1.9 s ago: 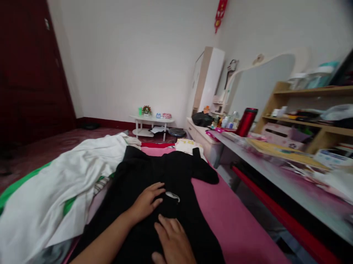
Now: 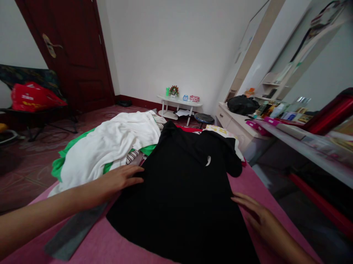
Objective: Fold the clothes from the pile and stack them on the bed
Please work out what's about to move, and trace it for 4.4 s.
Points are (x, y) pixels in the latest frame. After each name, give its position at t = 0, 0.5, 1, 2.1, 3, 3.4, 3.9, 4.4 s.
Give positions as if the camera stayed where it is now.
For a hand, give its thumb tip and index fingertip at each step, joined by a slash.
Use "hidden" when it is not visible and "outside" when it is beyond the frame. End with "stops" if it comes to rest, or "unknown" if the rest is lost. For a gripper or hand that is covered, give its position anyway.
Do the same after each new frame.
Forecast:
black long-sleeved top: (185, 191) (185, 185) (183, 190) (197, 188) (197, 173) (199, 173) (195, 177) (195, 197)
left hand: (125, 184)/(146, 181) (118, 204)/(140, 208) (122, 220)/(138, 215) (179, 220)/(175, 214) (176, 181)/(183, 181) (187, 186)/(192, 181) (193, 188)/(188, 170) (191, 190)/(188, 173)
right hand: (244, 212)/(232, 199) (246, 233)/(232, 220) (232, 210)/(221, 195) (237, 134)/(241, 134) (201, 139)/(203, 139) (205, 141)/(205, 138) (176, 143)/(179, 138) (178, 155)/(179, 148)

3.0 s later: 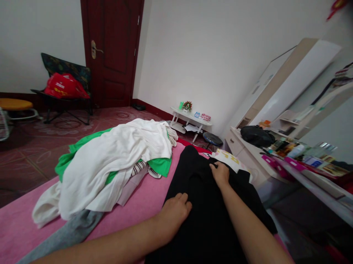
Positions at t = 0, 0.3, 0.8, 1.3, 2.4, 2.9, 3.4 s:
black long-sleeved top: (204, 205) (206, 206) (200, 211) (199, 239) (211, 228) (205, 223) (207, 225)
left hand: (180, 211)/(188, 213) (192, 222)/(199, 216) (199, 227)/(195, 200) (197, 229)/(194, 204) (201, 230)/(198, 199) (196, 159)/(191, 157) (196, 160)/(194, 144)
right hand: (212, 164)/(214, 164) (216, 168)/(216, 163) (184, 162)/(187, 157) (185, 177)/(187, 168) (270, 185)/(279, 187) outside/(185, 256) outside

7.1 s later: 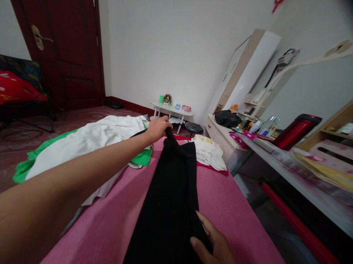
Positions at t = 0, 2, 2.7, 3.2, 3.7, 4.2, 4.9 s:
black long-sleeved top: (174, 198) (169, 190) (173, 187) (173, 181) (175, 176) (174, 201) (171, 204)
left hand: (167, 128)/(171, 129) (113, 179)/(119, 164) (163, 250)/(169, 252) (187, 204)/(188, 189) (184, 195)/(187, 179) (177, 184)/(178, 171) (149, 198)/(169, 193)

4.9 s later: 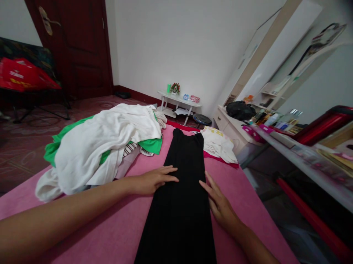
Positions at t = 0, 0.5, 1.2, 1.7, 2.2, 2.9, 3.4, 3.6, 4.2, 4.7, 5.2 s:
black long-sleeved top: (183, 191) (186, 191) (185, 174) (189, 174) (186, 172) (197, 159) (192, 169) (188, 165) (190, 164) (191, 164) (202, 160)
left hand: (162, 183)/(181, 181) (164, 229)/(178, 238) (175, 152)/(171, 152) (194, 160)/(195, 145) (179, 151)/(170, 140) (172, 160)/(182, 161) (198, 157)/(204, 145) (195, 172)/(198, 158) (184, 158)/(179, 146) (184, 159)/(178, 154) (193, 153)/(198, 166)
right hand: (209, 195)/(200, 181) (202, 231)/(190, 218) (201, 163)/(201, 162) (204, 159)/(201, 157) (198, 159)/(201, 156) (220, 177)/(214, 174) (206, 154)/(204, 145) (195, 165)/(197, 154) (202, 165)/(210, 160) (204, 165)/(207, 158) (197, 167)/(201, 158)

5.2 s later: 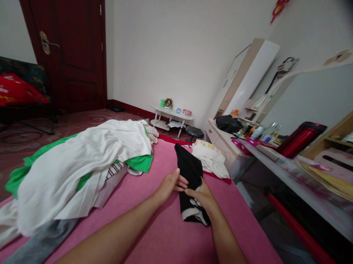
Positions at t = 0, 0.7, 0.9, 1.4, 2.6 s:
black long-sleeved top: (190, 180) (222, 142) (211, 153) hidden (212, 158)
left hand: (182, 171)/(188, 185) (182, 176)/(181, 188) (182, 180)/(180, 189) (181, 182)/(181, 188) (181, 184)/(182, 186)
right hand: (187, 187)/(191, 176) (220, 145)/(225, 140) (209, 153)/(213, 152) unknown

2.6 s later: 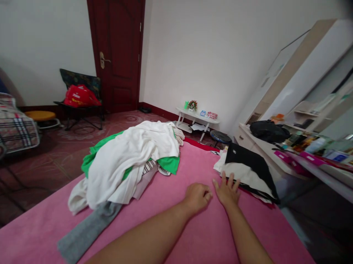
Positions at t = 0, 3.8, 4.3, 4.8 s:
white long-sleeved top: (130, 150) (208, 261) (186, 232) (187, 247)
left hand: (211, 195)/(211, 196) (207, 218)/(204, 209) (172, 154)/(170, 159) (175, 212)/(182, 199)
right hand: (216, 179)/(225, 173) (238, 210)/(240, 203) (239, 189)/(241, 186) (225, 214)/(223, 216)

